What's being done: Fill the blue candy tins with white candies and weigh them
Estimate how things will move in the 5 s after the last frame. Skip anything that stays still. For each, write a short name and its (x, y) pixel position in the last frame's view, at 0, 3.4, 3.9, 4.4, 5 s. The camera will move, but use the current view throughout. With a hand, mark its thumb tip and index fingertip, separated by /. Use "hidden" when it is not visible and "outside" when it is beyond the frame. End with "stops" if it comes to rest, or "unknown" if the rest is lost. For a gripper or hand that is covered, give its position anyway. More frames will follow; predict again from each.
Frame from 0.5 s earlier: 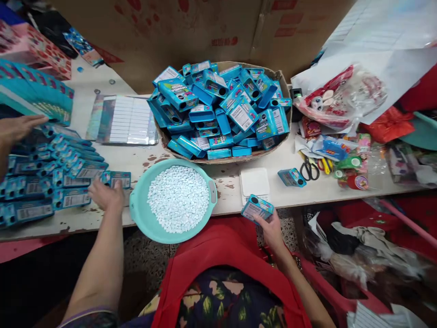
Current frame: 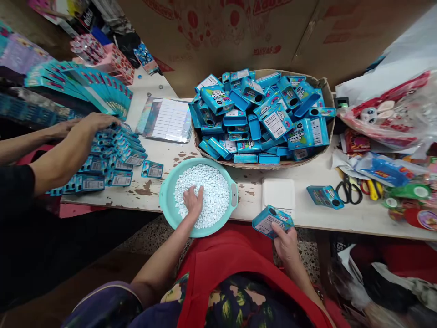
blue candy tin: (272, 221) hidden hidden (214, 205) (206, 203)
handful of white candies: hidden (195, 201) (193, 204) (188, 199) (186, 200)
left hand: (204, 187)/(196, 185) (192, 191)/(197, 192) (192, 194)/(196, 195) (185, 189)/(188, 192) (183, 187)/(186, 191)

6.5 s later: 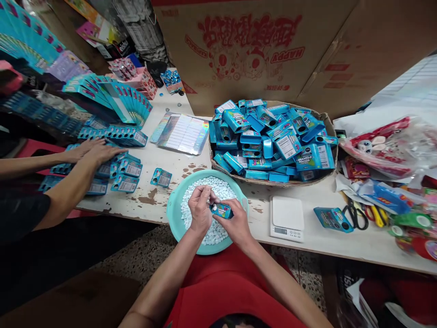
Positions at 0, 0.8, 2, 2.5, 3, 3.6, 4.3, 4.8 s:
blue candy tin: (221, 210) (221, 208) (221, 215) (221, 216) (224, 214) (228, 214) (243, 216) (298, 212)
handful of white candies: hidden hidden (206, 208) (208, 208) (215, 209) hidden hidden hidden
left hand: (209, 186)/(210, 190) (215, 190)/(215, 193) (203, 194)/(203, 199) (205, 190)/(208, 201) (212, 189)/(211, 196) (217, 189)/(215, 194) (212, 190)/(211, 191) (228, 203)/(225, 202)
right hand: (214, 214)/(218, 203) (214, 212)/(218, 201) (217, 218)/(219, 208) (217, 220)/(219, 209) (220, 218)/(223, 207) (223, 218)/(227, 206) (241, 225)/(245, 211) (297, 214)/(305, 208)

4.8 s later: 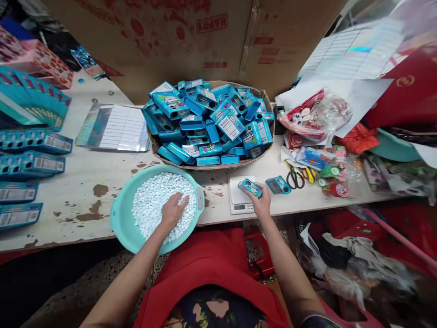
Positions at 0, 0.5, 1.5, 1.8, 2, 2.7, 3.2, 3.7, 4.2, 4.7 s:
blue candy tin: (250, 189) (250, 187) (250, 187) (250, 188) (228, 194) (194, 197) (164, 191) (104, 172) (97, 175) (97, 175)
blue candy tin: (278, 185) (278, 185) (278, 185) (278, 185) (278, 185) (278, 185) (278, 185) (278, 185) (274, 202) (205, 196)
right hand: (247, 191)/(254, 184) (289, 193)/(294, 190) (262, 190)/(271, 181) (246, 191)/(253, 185) (227, 200)/(231, 189) (194, 203)/(195, 192) (192, 201)/(196, 180) (300, 181)/(284, 178) (279, 206)/(279, 198) (211, 197)/(218, 185)

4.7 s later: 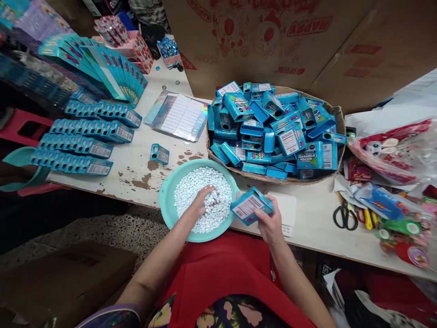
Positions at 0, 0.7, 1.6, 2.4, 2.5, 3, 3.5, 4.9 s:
blue candy tin: (251, 206) (215, 204) (214, 202) (220, 205) (225, 205) (223, 200) (210, 205) (217, 205)
left hand: (215, 188)/(213, 187) (195, 180)/(196, 185) (202, 176)/(203, 181) (194, 173)/(198, 176) (207, 174)/(207, 175) (208, 194)/(205, 197) (188, 183)/(192, 186) (197, 179)/(202, 195)
right hand: (257, 209)/(263, 197) (211, 207)/(213, 196) (211, 206)/(214, 194) (216, 212)/(220, 198) (221, 212)/(225, 199) (222, 206)/(226, 194) (209, 211)/(210, 199) (212, 210)/(214, 197)

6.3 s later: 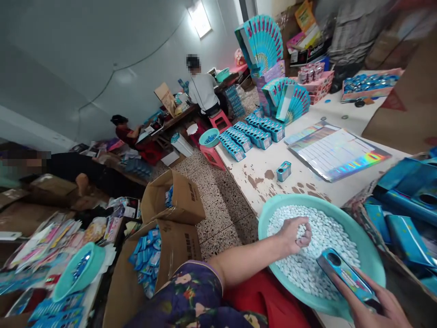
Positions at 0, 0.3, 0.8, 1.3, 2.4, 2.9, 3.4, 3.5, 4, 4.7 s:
blue candy tin: (345, 276) (331, 266) outside outside stops
blue candy tin: hidden hidden hidden (417, 245) hidden hidden (354, 272) (345, 266) (337, 262) (349, 265)
left hand: (312, 221)/(308, 228) (326, 223)/(320, 236) (334, 247)/(328, 240) (406, 235)/(435, 249) (302, 245)/(287, 223) (337, 238)/(331, 237) (330, 214)/(328, 225) (339, 217)/(333, 226) (342, 216)/(336, 224) (353, 216)/(344, 227)
right hand: (338, 276)/(351, 267) (325, 268)/(334, 260) outside outside unknown

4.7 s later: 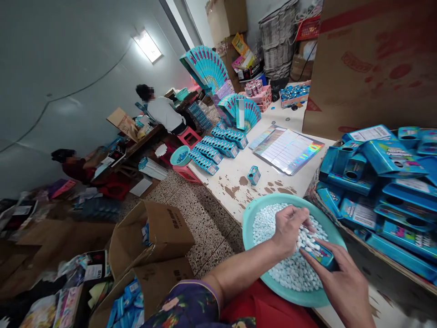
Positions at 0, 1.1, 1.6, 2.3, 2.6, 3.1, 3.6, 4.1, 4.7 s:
blue candy tin: (319, 254) hidden hidden (317, 254) (310, 254) (314, 256) (316, 256) (320, 258) (308, 255)
left hand: (308, 209)/(306, 220) (298, 215)/(294, 216) (307, 249)/(300, 245) (288, 214)/(288, 220) (295, 215)/(295, 224) (304, 217)/(301, 227) (309, 217)/(304, 223) (311, 216)/(308, 225) (325, 235)/(314, 232)

